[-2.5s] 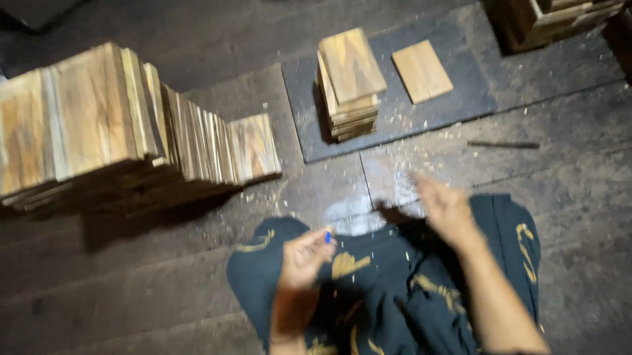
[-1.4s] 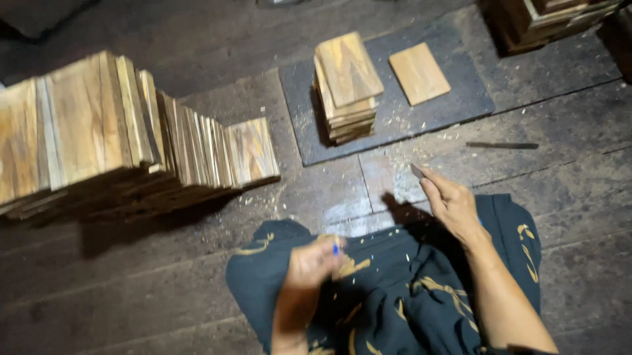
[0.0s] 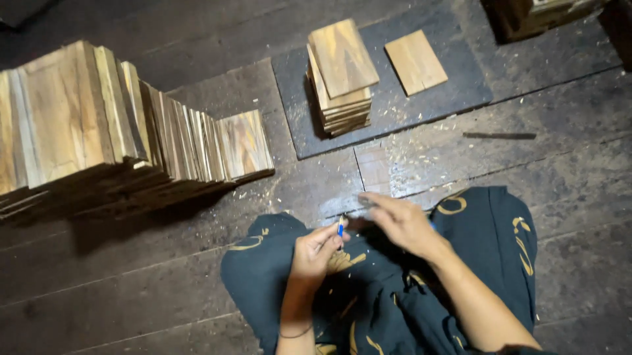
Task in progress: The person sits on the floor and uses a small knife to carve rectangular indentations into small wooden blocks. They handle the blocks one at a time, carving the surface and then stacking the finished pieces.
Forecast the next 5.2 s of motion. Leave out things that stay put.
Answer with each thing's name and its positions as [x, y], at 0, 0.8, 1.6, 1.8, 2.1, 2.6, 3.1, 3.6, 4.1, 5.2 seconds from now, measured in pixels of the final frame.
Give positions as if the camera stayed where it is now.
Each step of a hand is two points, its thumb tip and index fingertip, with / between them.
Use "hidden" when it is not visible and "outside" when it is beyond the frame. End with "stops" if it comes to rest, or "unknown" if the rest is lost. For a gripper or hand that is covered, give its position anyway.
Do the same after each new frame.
blue utility knife: [393, 210] [414, 209] [379, 232] [423, 200] [369, 235] [379, 232] [404, 210] [375, 234] [382, 227] [369, 233]
short blue pencil: [341, 229] [348, 251] [348, 238] [340, 244] [344, 236] [347, 237] [335, 237] [345, 236] [346, 238] [344, 225]
left hand: [339, 240]/[344, 224] [345, 254]/[355, 251] [346, 241]/[356, 251] [342, 248]/[351, 236] [341, 237]/[350, 228] [349, 243]/[356, 239] [336, 244]/[339, 227] [347, 240]/[356, 237] [346, 241]/[353, 248] [342, 236]/[352, 238]
right hand: [372, 212]/[361, 195] [397, 206]/[384, 189] [357, 236]/[344, 218] [397, 196]/[388, 182] [357, 233]/[345, 212] [357, 235]/[343, 217] [385, 204]/[374, 189] [355, 235]/[344, 217] [358, 234]/[345, 215] [353, 235]/[341, 211]

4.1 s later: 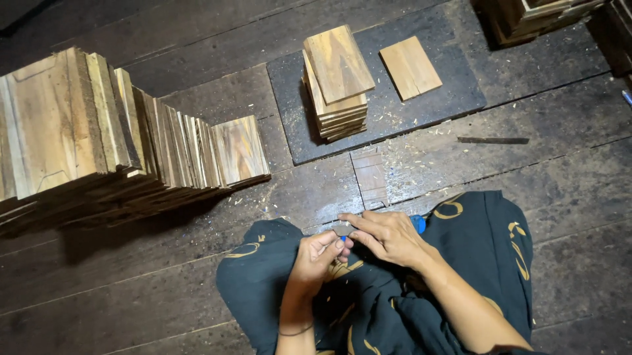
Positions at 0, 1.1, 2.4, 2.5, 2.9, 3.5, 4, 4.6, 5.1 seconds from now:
blue utility knife: [380, 228] [369, 235] [415, 210] [439, 193] [368, 236] [372, 230] [459, 179] [446, 165] [446, 165]
short blue pencil: [343, 239] [341, 226] [339, 250] [325, 245] [339, 232] [341, 231] [337, 227] [363, 198] [376, 178]
left hand: [343, 242]/[350, 249] [339, 237]/[349, 239] [334, 249]/[345, 248] [325, 246]/[336, 235] [338, 240]/[345, 246] [342, 234]/[351, 242] [338, 236]/[344, 226] [354, 197]/[356, 190] [380, 77]/[334, 42]
right hand: [355, 235]/[342, 216] [350, 235]/[338, 211] [392, 202]/[381, 190] [411, 184]/[400, 173] [347, 238]/[336, 216] [350, 230]/[340, 214] [415, 164]/[424, 158] [366, 207]/[362, 195] [378, 184]/[377, 184]

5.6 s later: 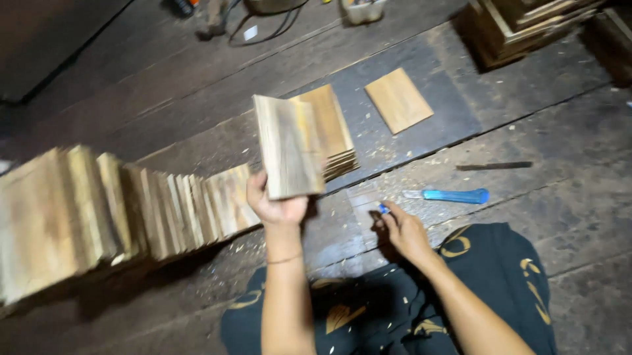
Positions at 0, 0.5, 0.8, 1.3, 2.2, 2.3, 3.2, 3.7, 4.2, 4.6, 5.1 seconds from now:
short blue pencil: [383, 209] [376, 219] [375, 226] [388, 215] hidden hidden hidden hidden hidden hidden [358, 223]
wooden board with grey grain: [290, 148] [311, 219] [336, 265] [333, 265] [329, 229] [328, 229] [323, 228] stops
thin brown template: [366, 207] [366, 207] [366, 207] [366, 207] [369, 211] [369, 211] [325, 229] [323, 225] stops
left hand: [272, 171]/[272, 135] [300, 246]/[288, 212] [330, 276]/[337, 271] [329, 255]/[327, 259] [342, 269]/[327, 223] [344, 265]/[324, 220] [332, 267]/[315, 231] [330, 260]/[315, 229] [330, 257]/[314, 225] [333, 255]/[316, 226] [334, 252]/[322, 225]
right hand: [386, 216]/[382, 207] [376, 224]/[372, 224] [377, 226]/[370, 228] [391, 218]/[387, 218] [366, 238]/[389, 209] [366, 238]/[391, 213] [341, 258]/[349, 240] [336, 252]/[344, 237] [350, 241]/[351, 226] [342, 251]/[344, 232] [356, 230]/[357, 219]

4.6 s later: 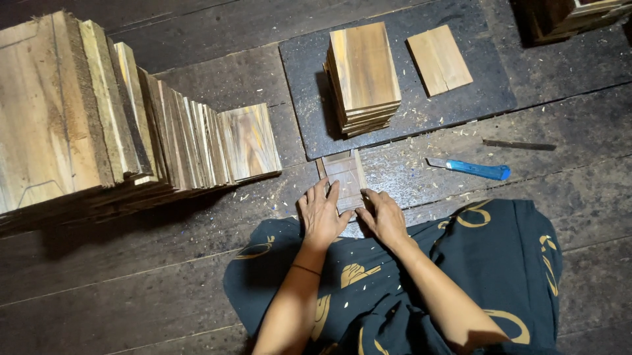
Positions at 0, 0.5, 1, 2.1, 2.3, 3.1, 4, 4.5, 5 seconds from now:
short blue pencil: hidden [380, 186] [360, 160] hidden hidden hidden hidden hidden hidden
thin brown template: [343, 183] [344, 181] [344, 172] stops
left hand: [351, 215]/[337, 183] [353, 213]/[344, 184] [352, 212]/[344, 182] [350, 210]/[344, 180] [350, 209]/[343, 181] [352, 208]/[343, 184] [336, 174]/[331, 114] stops
right hand: [359, 212]/[363, 193] [378, 193]/[379, 181] [362, 166]/[363, 168] [366, 206]/[372, 211] [374, 214]/[377, 217] [375, 230]/[374, 231] [329, 192]/[328, 179] [336, 215]/[336, 201] [333, 212]/[334, 208]

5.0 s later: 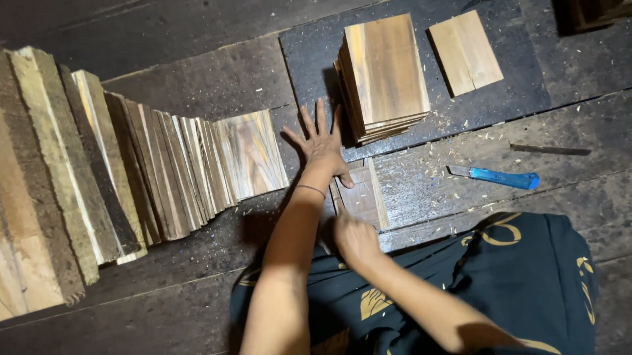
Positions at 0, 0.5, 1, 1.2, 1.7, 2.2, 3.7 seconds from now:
short blue pencil: hidden hidden [389, 191] [373, 176] [339, 164] hidden hidden
left hand: [349, 188]/[336, 112] [348, 188]/[335, 113] [355, 204]/[358, 192] [369, 225]/[359, 193] [367, 225]/[357, 206] stops
right hand: [342, 226]/[343, 221] [340, 231]/[341, 222] [394, 199]/[390, 193] [380, 179]/[375, 175] [347, 169]/[344, 171] stops

